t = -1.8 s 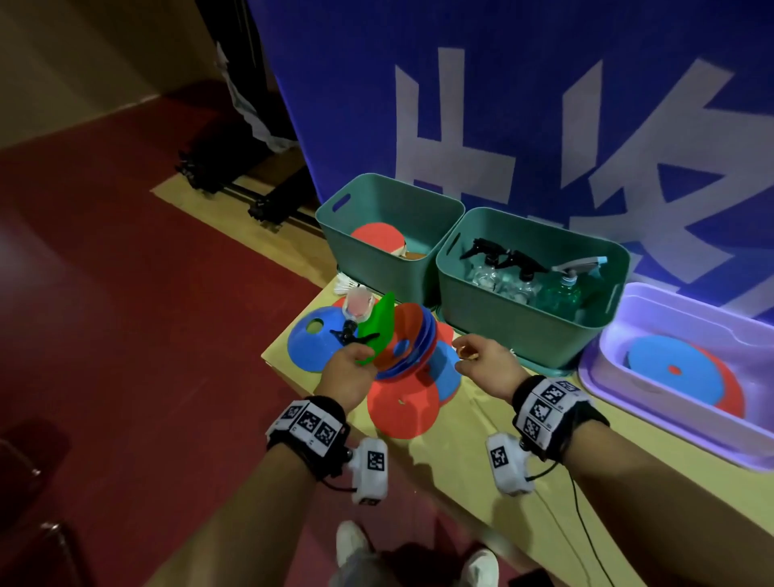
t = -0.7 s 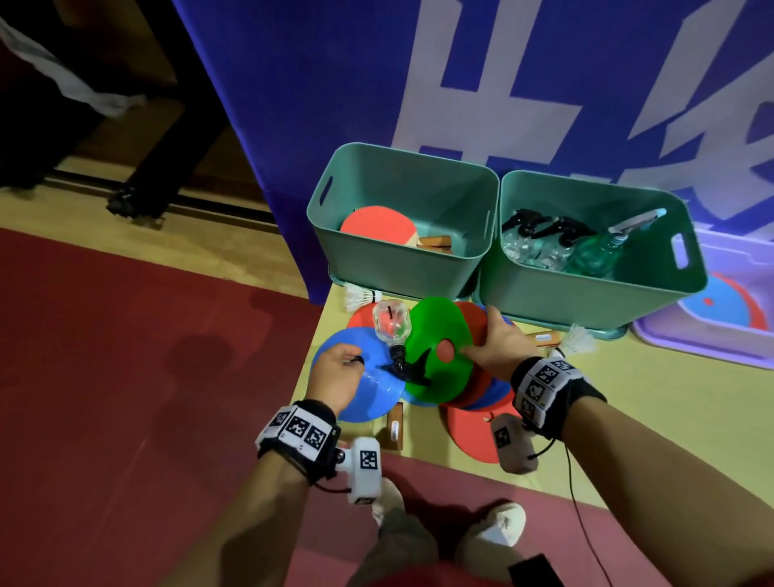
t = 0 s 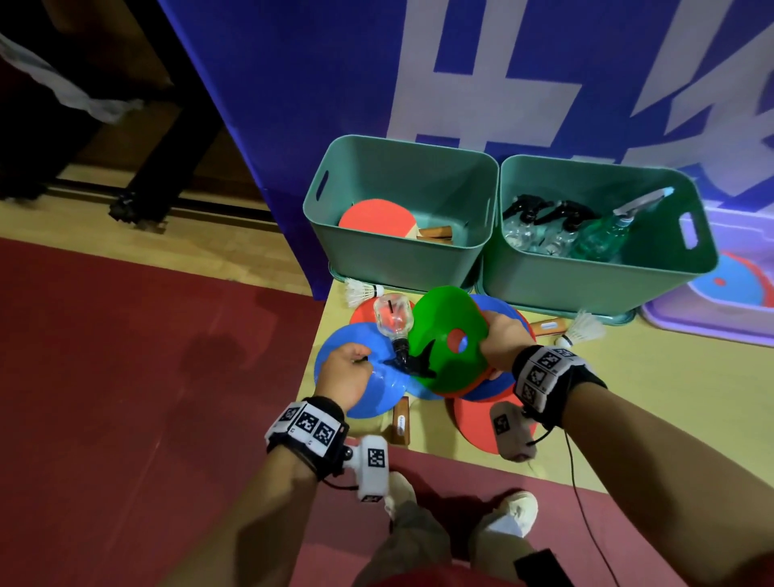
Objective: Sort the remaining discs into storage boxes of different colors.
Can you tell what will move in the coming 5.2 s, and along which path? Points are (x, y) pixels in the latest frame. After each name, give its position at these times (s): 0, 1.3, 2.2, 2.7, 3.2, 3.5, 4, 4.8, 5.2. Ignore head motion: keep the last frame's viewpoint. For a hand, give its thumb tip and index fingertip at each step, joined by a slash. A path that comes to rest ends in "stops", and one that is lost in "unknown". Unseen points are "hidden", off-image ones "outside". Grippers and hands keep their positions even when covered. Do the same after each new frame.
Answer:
green disc cone stacked on a red one: (450, 340) (485, 325) (562, 259) (716, 213) outside (769, 242) (755, 257) (750, 268) outside
clear spray bottle with black trigger: (395, 327) (399, 308) (467, 280) (623, 232) (687, 223) (674, 237) (674, 241) (658, 252) (659, 247)
left hand: (362, 363)/(369, 351) (419, 333)/(417, 333) (464, 230)/(470, 223) (652, 165)/(657, 159) (706, 189)/(730, 165) (698, 205)/(705, 194) (681, 215)/(689, 209) (665, 233)/(665, 221) (714, 221)/(722, 212)
right hand: (480, 336)/(469, 333) (525, 330)/(512, 317) (644, 289)/(623, 265) outside outside outside outside outside outside

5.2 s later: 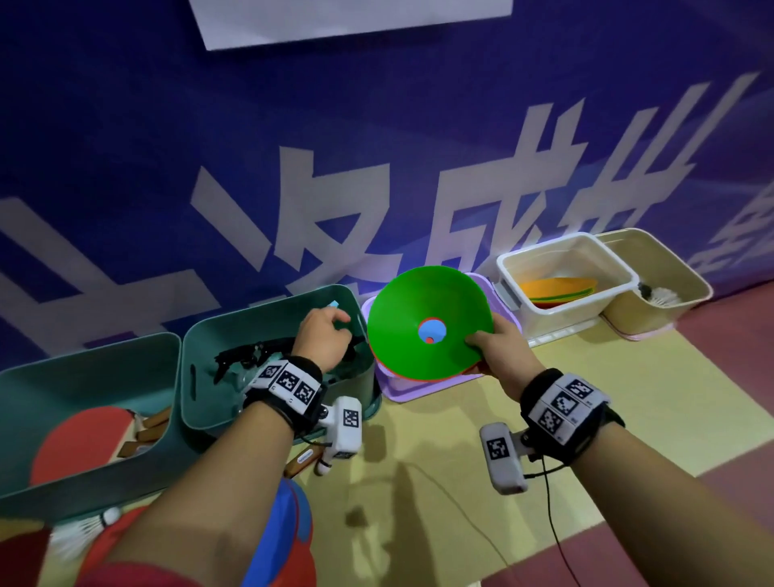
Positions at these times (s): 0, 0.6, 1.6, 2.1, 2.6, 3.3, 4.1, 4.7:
green disc cone stacked on a red one: (429, 323) (525, 306) (543, 273) (538, 291) (548, 286) (548, 286) hidden hidden
blue disc cone stacked on a red one: (273, 533) (273, 533) (273, 533) (273, 533) (273, 533) (273, 533) (256, 516) (227, 536)
left hand: (343, 334)/(350, 322) (492, 317)/(502, 300) (578, 283)/(574, 277) (565, 298)/(560, 282) (525, 318)/(520, 308) (303, 486)/(306, 467) outside outside
right hand: (472, 342)/(460, 320) (593, 326)/(605, 285) (623, 279)/(618, 267) (604, 278)/(598, 278) (567, 290)/(557, 287) (371, 417)/(361, 419) (299, 508)/(286, 510) (309, 506)/(301, 498)

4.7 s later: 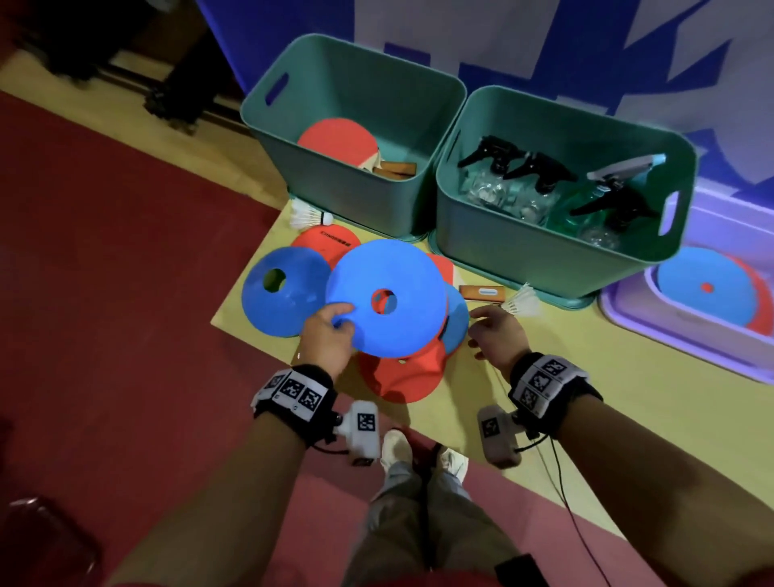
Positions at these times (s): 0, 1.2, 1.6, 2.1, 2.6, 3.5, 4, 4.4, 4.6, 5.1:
blue disc cone stacked on a red one: (386, 298) (326, 307) (332, 312) (337, 317) (374, 261) (758, 314) outside outside outside (755, 237)
red and blue flat discs: (417, 359) (412, 338) (409, 341) (404, 348) (457, 303) outside outside outside outside outside
left hand: (348, 320)/(354, 308) (285, 344)/(292, 326) (289, 347)/(295, 329) (291, 346)/(300, 330) (316, 287)/(332, 268) (737, 312)/(758, 289) outside outside outside (742, 262)/(756, 236)
right hand: (472, 332)/(467, 320) (429, 345)/(449, 294) (433, 347)/(445, 289) (418, 345)/(431, 304) (470, 302)/(511, 240) outside outside outside outside outside

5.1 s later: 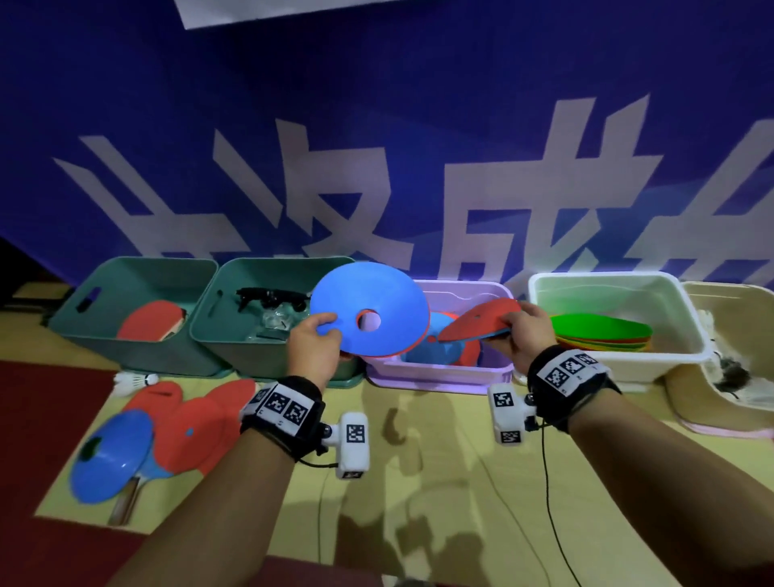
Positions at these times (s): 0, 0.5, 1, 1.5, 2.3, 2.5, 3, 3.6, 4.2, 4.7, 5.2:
blue disc cone stacked on a red one: (369, 310) (363, 299) (384, 289) (549, 273) (613, 310) (612, 320) (593, 331) stops
red and blue flat discs: (480, 322) (441, 330) (440, 339) stops
left hand: (333, 332)/(338, 315) (320, 322)/(328, 307) (339, 309)/(348, 294) (499, 283)/(511, 266) (592, 320)/(584, 317) (600, 335)/(585, 327) (556, 355)/(556, 340) (260, 512)/(267, 486) outside (94, 495)/(104, 482) (97, 472)/(109, 458)
right hand: (503, 323)/(506, 306) (450, 330)/(456, 305) (460, 333)/(460, 315) (600, 312)/(599, 295) (665, 320)/(662, 312) (662, 327)/(657, 320) (641, 332)/(633, 328) (349, 461)/(347, 456) (185, 523)/(185, 520) (195, 430)/(191, 424) (200, 424)/(207, 405)

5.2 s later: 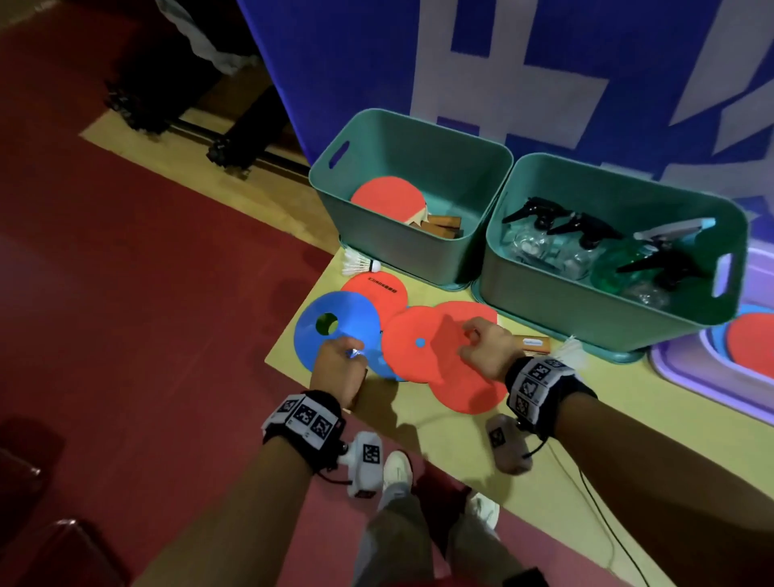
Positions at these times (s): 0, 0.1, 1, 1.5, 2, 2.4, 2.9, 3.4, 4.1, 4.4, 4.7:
blue and lime stacked disc cones: (335, 327) (336, 325) (329, 316) (340, 288) (342, 299) (380, 290) (498, 338) outside outside outside outside
red flat discs: (441, 358) (441, 358) (429, 352) (454, 362) (461, 367) (484, 376) (655, 460) outside outside outside outside
left hand: (357, 361)/(365, 350) (347, 350)/(354, 340) (346, 343)/(311, 301) (344, 299)/(332, 279) (319, 301)/(321, 286) (339, 307)/(352, 289) (452, 352)/(468, 331) outside outside outside outside
right hand: (461, 350)/(462, 328) (453, 348)/(455, 327) (417, 348)/(445, 313) (477, 342)/(479, 331) (487, 352)/(494, 341) (512, 372)/(507, 331) (716, 486)/(743, 421) outside outside outside outside

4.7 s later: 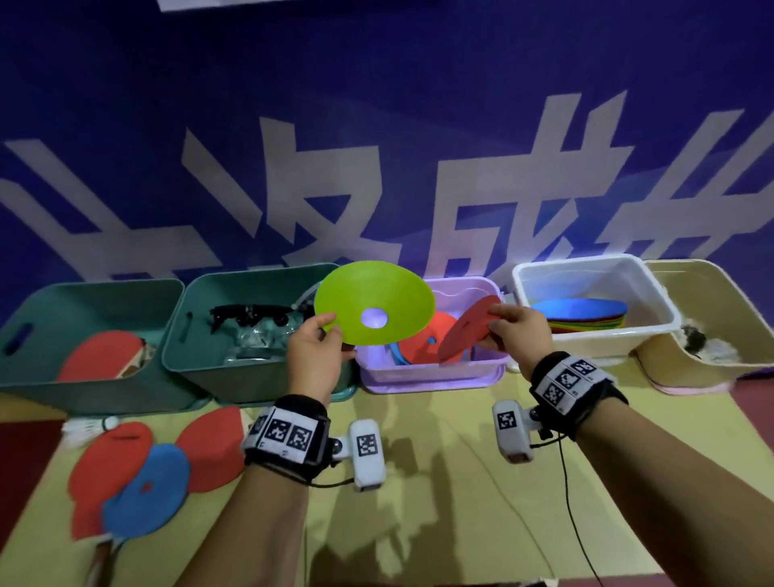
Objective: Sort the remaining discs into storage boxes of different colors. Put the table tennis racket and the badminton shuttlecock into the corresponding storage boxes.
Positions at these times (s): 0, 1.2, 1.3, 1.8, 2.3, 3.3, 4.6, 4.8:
blue and lime stacked disc cones: (374, 303) (500, 271) (536, 267) (642, 270) (644, 285) (617, 326) hidden hidden
red flat discs: (469, 328) (434, 338) stops
left hand: (334, 328)/(335, 317) (451, 300)/(452, 283) (491, 291)/(487, 275) (578, 282)/(580, 274) (582, 308)/(591, 293) (415, 416)/(417, 400) (223, 440)/(231, 425) (246, 434)/(256, 415)
right hand: (495, 327)/(487, 312) (541, 300)/(540, 273) (577, 295)/(571, 273) (658, 287)/(655, 282) (634, 301)/(628, 302) (505, 384)/(493, 377) (285, 427)/(269, 419) (286, 427)/(277, 417)

